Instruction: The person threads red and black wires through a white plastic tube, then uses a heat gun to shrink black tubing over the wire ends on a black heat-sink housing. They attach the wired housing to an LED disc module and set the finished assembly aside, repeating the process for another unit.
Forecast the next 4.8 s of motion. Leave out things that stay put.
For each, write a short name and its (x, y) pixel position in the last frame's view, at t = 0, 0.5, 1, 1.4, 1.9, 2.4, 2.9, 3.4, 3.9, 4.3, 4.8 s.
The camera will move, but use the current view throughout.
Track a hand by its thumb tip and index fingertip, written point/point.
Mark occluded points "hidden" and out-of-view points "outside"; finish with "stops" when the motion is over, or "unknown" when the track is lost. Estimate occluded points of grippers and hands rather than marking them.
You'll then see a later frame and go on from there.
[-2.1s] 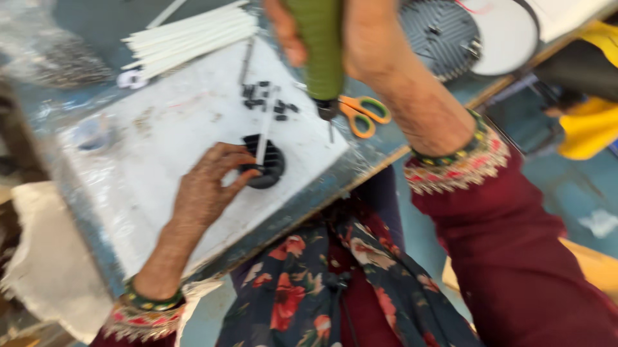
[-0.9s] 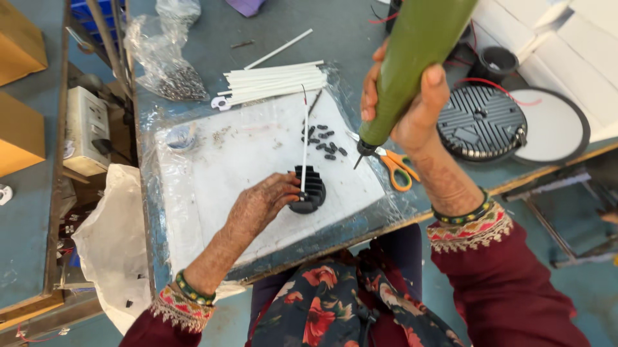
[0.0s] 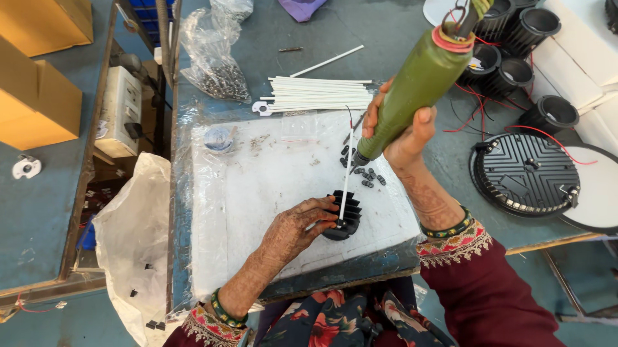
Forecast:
green electric screwdriver: (415, 91) (458, 99) (451, 41) (393, 67) (390, 68) (426, 50) (470, 110) (455, 111) stops
right hand: (429, 110)/(385, 87) (481, 121)/(420, 100) (513, 54)/(412, 58) (405, 83)/(371, 62) (401, 82)/(369, 66) (467, 64)/(398, 56) (552, 132)/(437, 120) (527, 133)/(422, 121) (518, 135)/(418, 121) (517, 130)/(416, 119) (522, 129)/(419, 118)

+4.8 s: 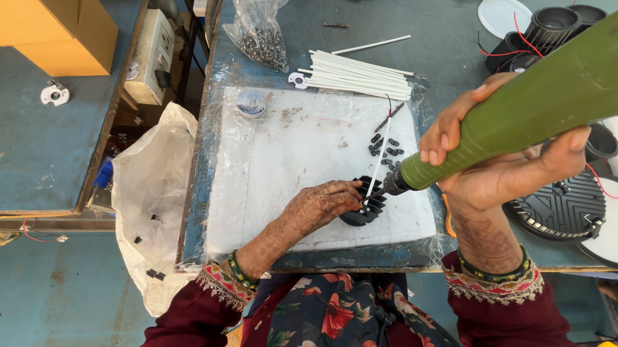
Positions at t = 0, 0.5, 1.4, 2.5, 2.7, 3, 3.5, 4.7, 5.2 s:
green electric screwdriver: (519, 112) (522, 112) (526, 111) (525, 112) (525, 113) (527, 115) (506, 121) (474, 112) (476, 115)

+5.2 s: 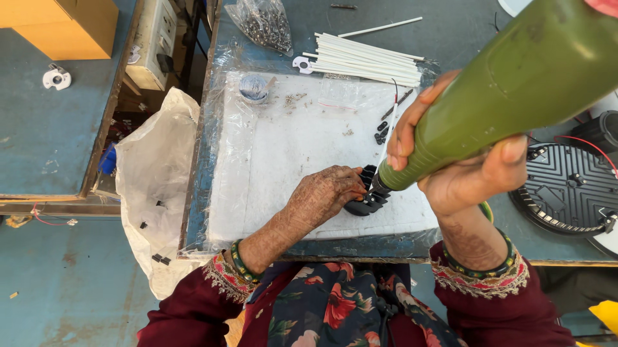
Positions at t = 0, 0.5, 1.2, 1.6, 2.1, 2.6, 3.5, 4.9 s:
green electric screwdriver: (488, 98) (479, 100) (461, 113) (512, 102) (518, 83) (546, 138) (523, 143) (528, 146)
left hand: (358, 198)/(361, 193) (356, 198)/(358, 192) (354, 211)/(365, 169) (355, 207)/(369, 169) (368, 222)/(377, 180) (368, 223)/(379, 183) stops
right hand: (524, 146)/(429, 104) (508, 149)/(416, 105) (466, 170)/(400, 116) (559, 146)/(456, 99) (586, 119)/(453, 88) outside/(500, 123) (605, 180)/(475, 135) (597, 196)/(468, 141)

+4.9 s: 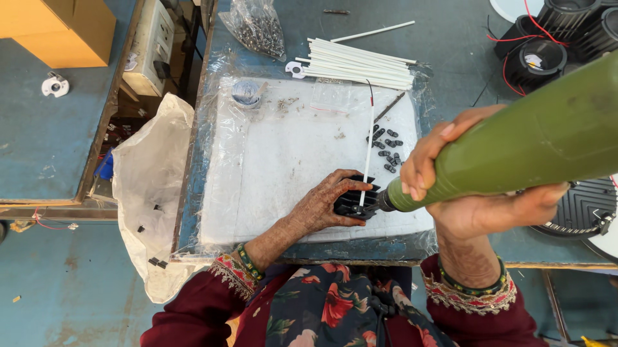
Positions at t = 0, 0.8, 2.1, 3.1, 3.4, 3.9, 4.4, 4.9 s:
green electric screwdriver: (512, 149) (522, 176) hidden (514, 190) (517, 212) (511, 205) (528, 239) (521, 239)
black finned heat-sink housing with white-sleeved wires: (356, 200) (357, 202) (373, 192) (370, 206) (370, 210) (371, 210) (372, 215) (375, 211)
left hand: (361, 228)/(370, 188) (363, 231)/(373, 191) (380, 216)/(386, 188) (375, 237)/(385, 196) (375, 242)/(386, 200) (375, 242)/(385, 202) (379, 247)/(390, 205) (380, 243)/(389, 201)
right hand: (577, 200)/(456, 145) (576, 234)/(457, 154) (492, 132)/(450, 155) (598, 260)/(534, 158) (580, 215)/(522, 195) (520, 201)/(518, 213) (533, 251)/(565, 246) (566, 212)/(539, 243)

